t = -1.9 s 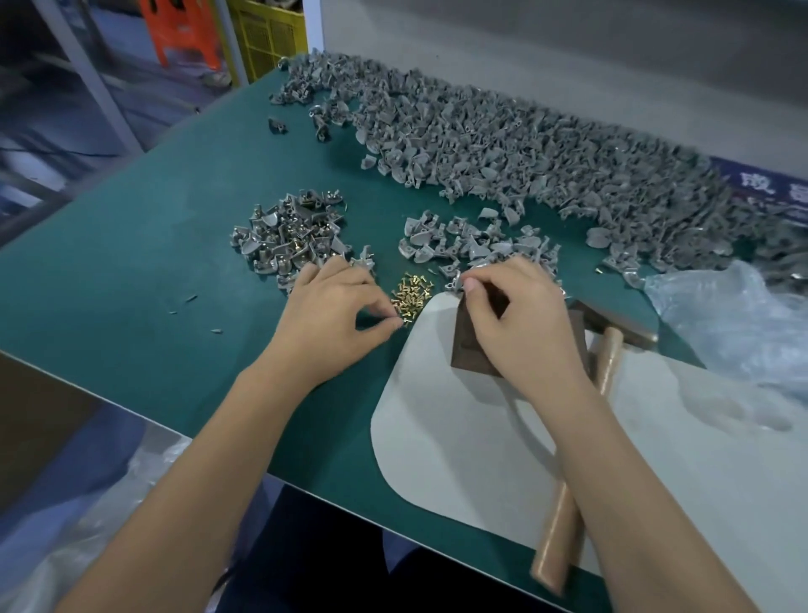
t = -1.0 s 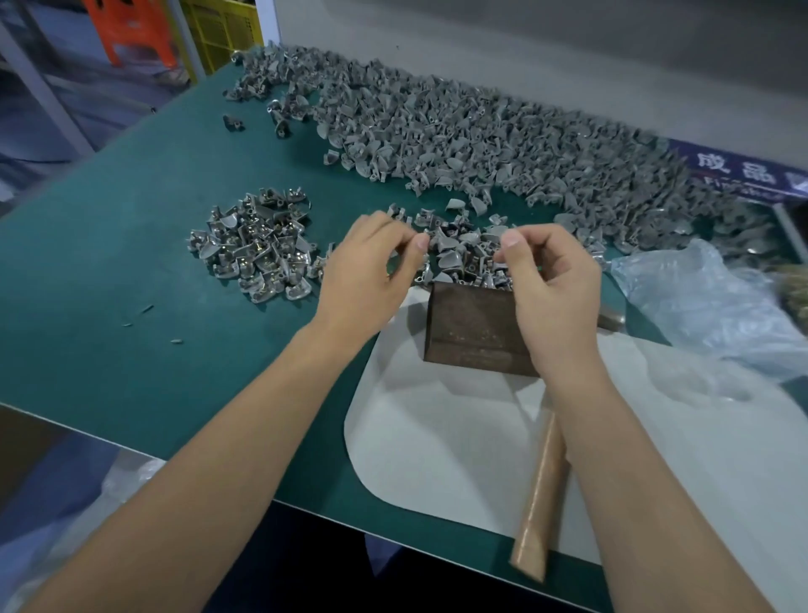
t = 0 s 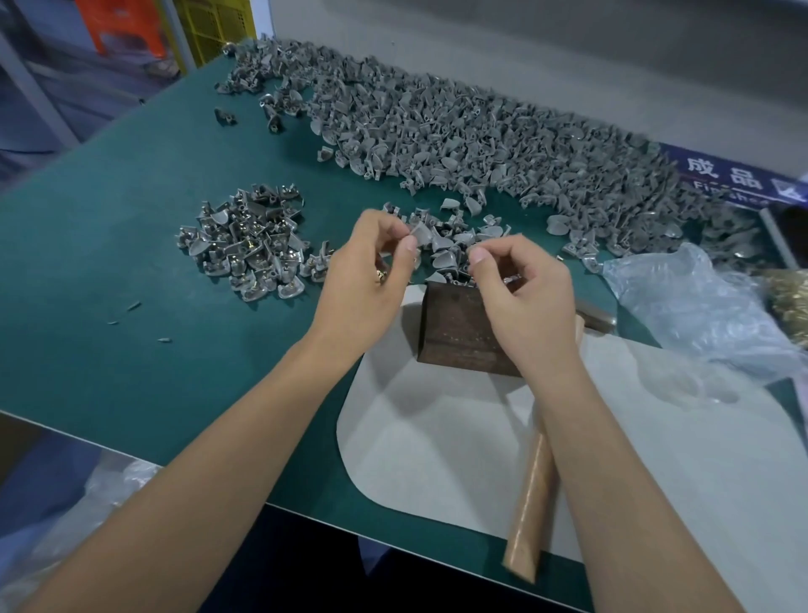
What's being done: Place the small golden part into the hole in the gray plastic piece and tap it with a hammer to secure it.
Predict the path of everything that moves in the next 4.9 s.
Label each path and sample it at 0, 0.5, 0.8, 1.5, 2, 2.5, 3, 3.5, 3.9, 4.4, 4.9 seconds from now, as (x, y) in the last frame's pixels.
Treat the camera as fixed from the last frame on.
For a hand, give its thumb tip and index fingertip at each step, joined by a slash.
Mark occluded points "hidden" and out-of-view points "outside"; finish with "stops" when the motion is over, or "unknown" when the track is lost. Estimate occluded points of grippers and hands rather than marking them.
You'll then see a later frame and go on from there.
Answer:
gray plastic piece: hidden (439, 244) (443, 254) (446, 256) (448, 261) (450, 261) (451, 261) hidden hidden hidden hidden
small golden pin: (471, 255) (463, 259) (456, 262) (453, 263) (452, 266) (453, 266) (455, 268) hidden hidden hidden hidden
left hand: (408, 240)/(407, 241) (433, 250)/(439, 229) (442, 263)/(444, 238) (433, 258)/(448, 237) (438, 265)/(445, 252) (441, 269)/(447, 262) (442, 273)/(444, 266) unknown
right hand: (480, 253)/(469, 257) (471, 258)/(464, 258) (464, 263)/(460, 260) (464, 267)/(460, 260) (461, 272)/(457, 268) stops

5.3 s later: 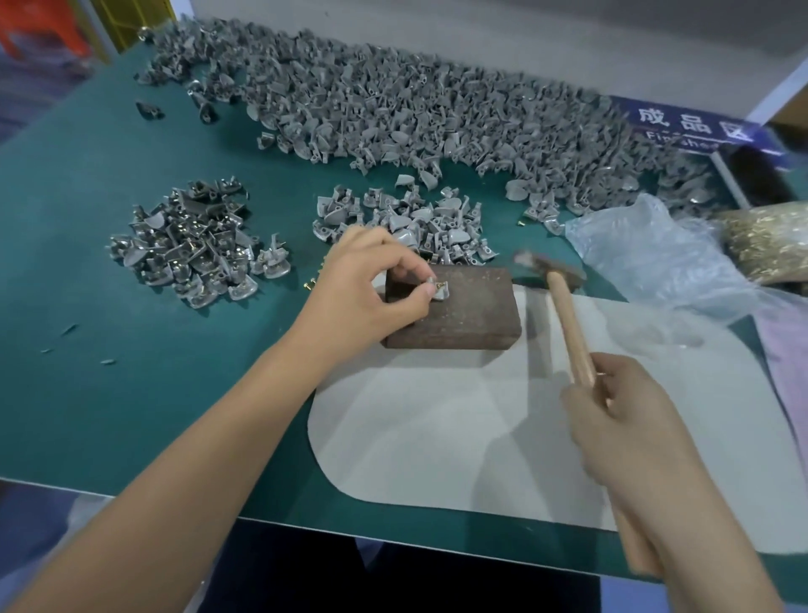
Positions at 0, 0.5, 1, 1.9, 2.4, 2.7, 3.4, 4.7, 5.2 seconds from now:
wooden-handled hammer: (593, 392) (521, 381) (519, 384) (513, 399) (524, 395) (538, 377) (505, 421) (547, 410) (545, 406)
gray plastic piece: (439, 291) (436, 289) (437, 288) (437, 289) (436, 290) (436, 291) (437, 293) (430, 275) (381, 223)
small golden pin: (441, 288) (439, 287) (440, 286) (440, 286) (441, 287) (442, 288) hidden (435, 270) (399, 221)
left hand: (431, 287)/(428, 287) (427, 290)/(420, 292) (428, 286)/(422, 291) (426, 288)/(421, 288) (428, 288)/(426, 287) (432, 288)/(430, 286) (431, 287)/(426, 288) (420, 273)/(416, 275) (381, 220)/(395, 218)
right hand: (566, 378)/(564, 374) (518, 379)/(519, 316) (523, 387)/(519, 324) (521, 388)/(516, 324) (536, 394)/(530, 317) (550, 397)/(552, 318) (527, 396)/(514, 328) (553, 386)/(554, 334) (541, 355)/(550, 357)

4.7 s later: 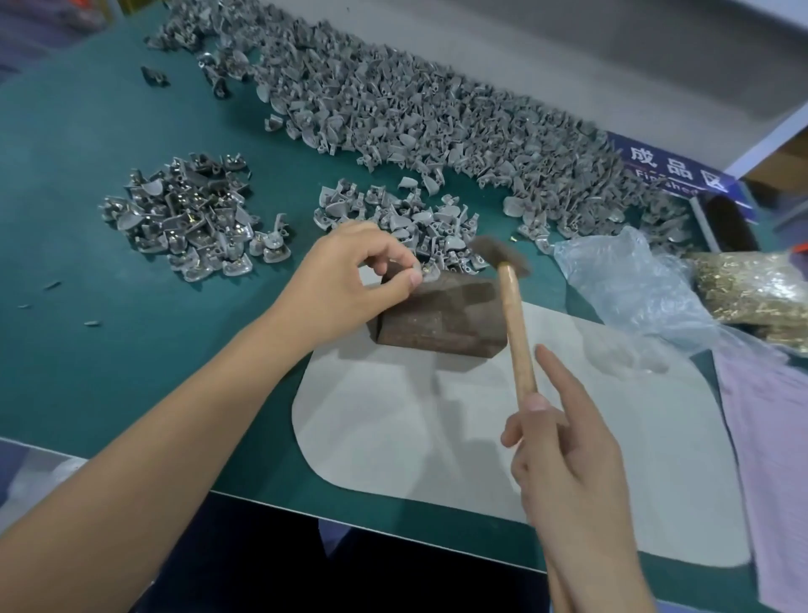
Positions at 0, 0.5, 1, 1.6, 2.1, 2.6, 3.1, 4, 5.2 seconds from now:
wooden-handled hammer: (530, 404) (533, 406) (523, 360) stops
gray plastic piece: (429, 273) (392, 218) (270, 248) (252, 239) (252, 239) (252, 239) (252, 239) (254, 262) hidden
small golden pin: (431, 270) (404, 218) hidden hidden hidden hidden hidden hidden hidden
small golden pin: hidden hidden hidden hidden (333, 293) (377, 267) (404, 244) hidden (378, 255)
left hand: (416, 272)/(412, 273) (387, 216)/(400, 216) (280, 250)/(273, 249) (294, 275)/(286, 261) (319, 287)/(329, 293) (365, 269)/(371, 279) (247, 265)/(237, 249) (243, 273)/(248, 262) (326, 230)/(330, 206)
right hand: (530, 392)/(536, 343) (520, 363)/(527, 367) (393, 254)/(392, 267) (384, 263)/(384, 272) (384, 261)/(384, 273) (384, 273)/(365, 255) (407, 241)/(403, 250) (356, 287)/(366, 296) (379, 252)/(383, 264)

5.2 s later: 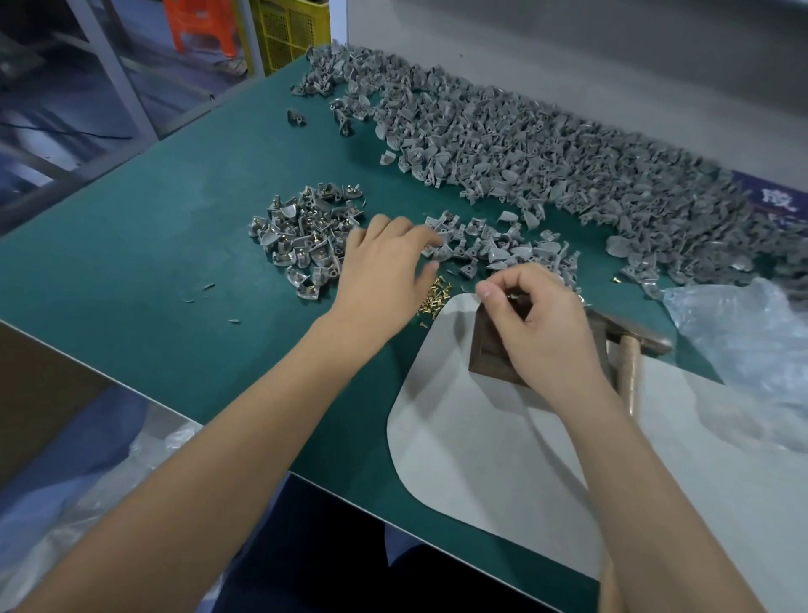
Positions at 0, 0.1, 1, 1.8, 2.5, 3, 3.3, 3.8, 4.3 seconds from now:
gray plastic piece: hidden hidden (492, 307) (471, 290) (479, 289) (529, 295) (589, 302) (581, 315) (578, 316)
small golden pin: (481, 287) (480, 287) (493, 289) (479, 291) (488, 286) (541, 295) (596, 304) (586, 317) (581, 317)
left hand: (432, 258)/(437, 236) (440, 250)/(443, 228) (478, 301)/(477, 293) (468, 293)/(469, 281) (468, 297)/(470, 280) (517, 299)/(529, 285) (578, 308)/(601, 296) (572, 320)/(597, 307) (572, 322)/(597, 310)
right hand: (483, 284)/(485, 296) (484, 283)/(484, 295) (498, 279)/(498, 284) (492, 294)/(485, 288) (500, 290)/(499, 292) (555, 299)/(552, 299) (608, 308)/(608, 308) (597, 321)/(595, 320) (590, 323)/(592, 326)

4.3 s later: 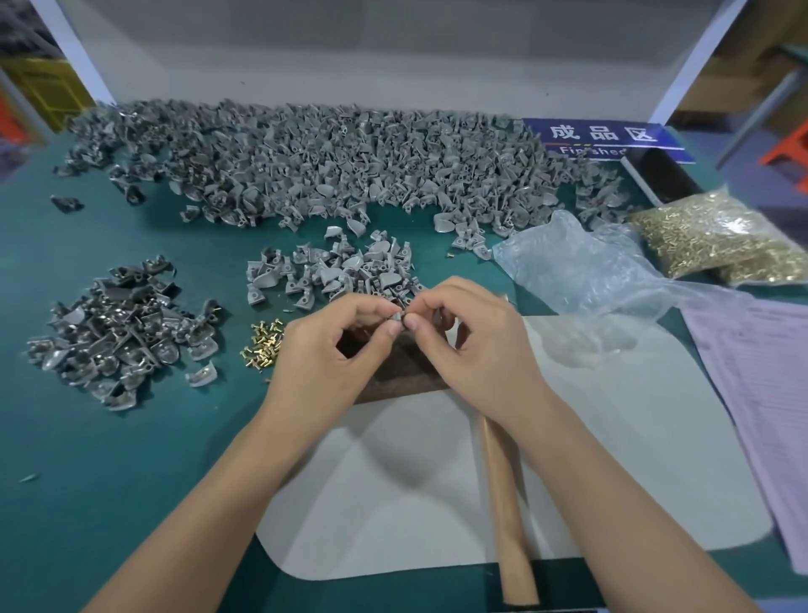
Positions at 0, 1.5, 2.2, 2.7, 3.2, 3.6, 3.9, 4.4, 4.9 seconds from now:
wooden-handled hammer: (496, 440) (505, 457) (448, 450) (453, 453) (454, 450) (477, 469) stops
gray plastic piece: (398, 317) (395, 332) (393, 333) (393, 333) (394, 331) (393, 333) (391, 333) (388, 315) (385, 301)
small golden pin: (404, 316) (399, 329) (394, 330) (394, 330) (393, 329) (392, 331) (394, 329) (409, 298) (396, 302)
left hand: (396, 324)/(403, 309) (392, 332)/(392, 329) (390, 335)/(383, 332) (388, 333)/(383, 336) (388, 333)/(385, 336) (389, 334)/(385, 335) (387, 334)/(385, 332) (379, 321)/(380, 315) (372, 308)/(370, 296)
right hand: (415, 317)/(416, 320) (483, 423)/(444, 404) (432, 434)/(390, 399) (440, 431)/(400, 418) (436, 427)/(404, 400) (497, 388)/(506, 369) (408, 336)/(390, 318) (415, 301)/(413, 299) (405, 297)/(400, 293)

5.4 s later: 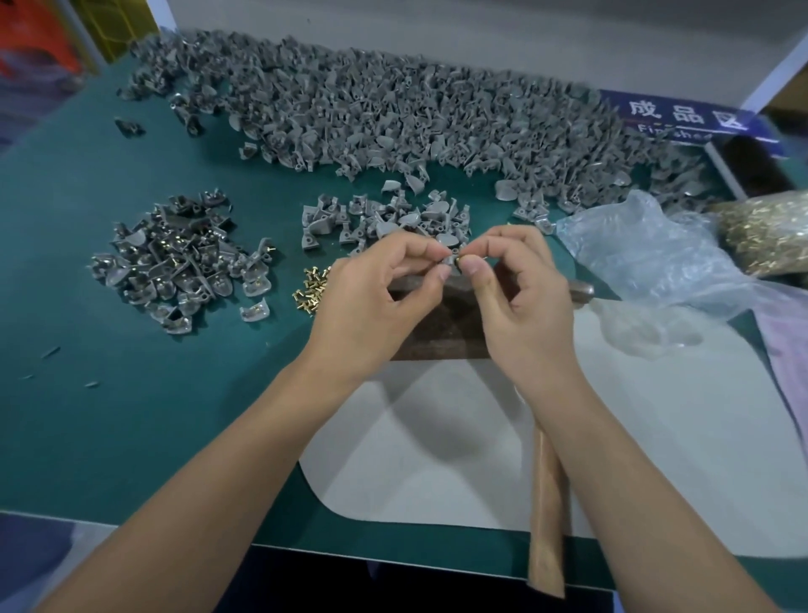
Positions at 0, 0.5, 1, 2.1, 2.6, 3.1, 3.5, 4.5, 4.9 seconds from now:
wooden-handled hammer: (547, 436) (547, 436) (547, 436) (613, 405) (554, 432) (542, 435) (554, 431) (566, 416) (556, 415)
gray plastic piece: (451, 260) (448, 260) (444, 259) (450, 298) stops
small golden pin: (458, 259) (455, 261) (450, 262) (452, 294) stops
left hand: (442, 269)/(446, 249) (436, 268)/(436, 251) (434, 267)/(438, 252) (440, 299)/(439, 299) (438, 300)/(440, 297) (435, 298)/(438, 296) stops
right hand: (472, 257)/(466, 255) (469, 261)/(462, 261) (461, 263)/(456, 259) (599, 374)/(558, 344) (542, 400)/(518, 350) (538, 408)/(529, 340) (548, 404)/(542, 331) (552, 393)/(550, 353) (521, 321)/(524, 299)

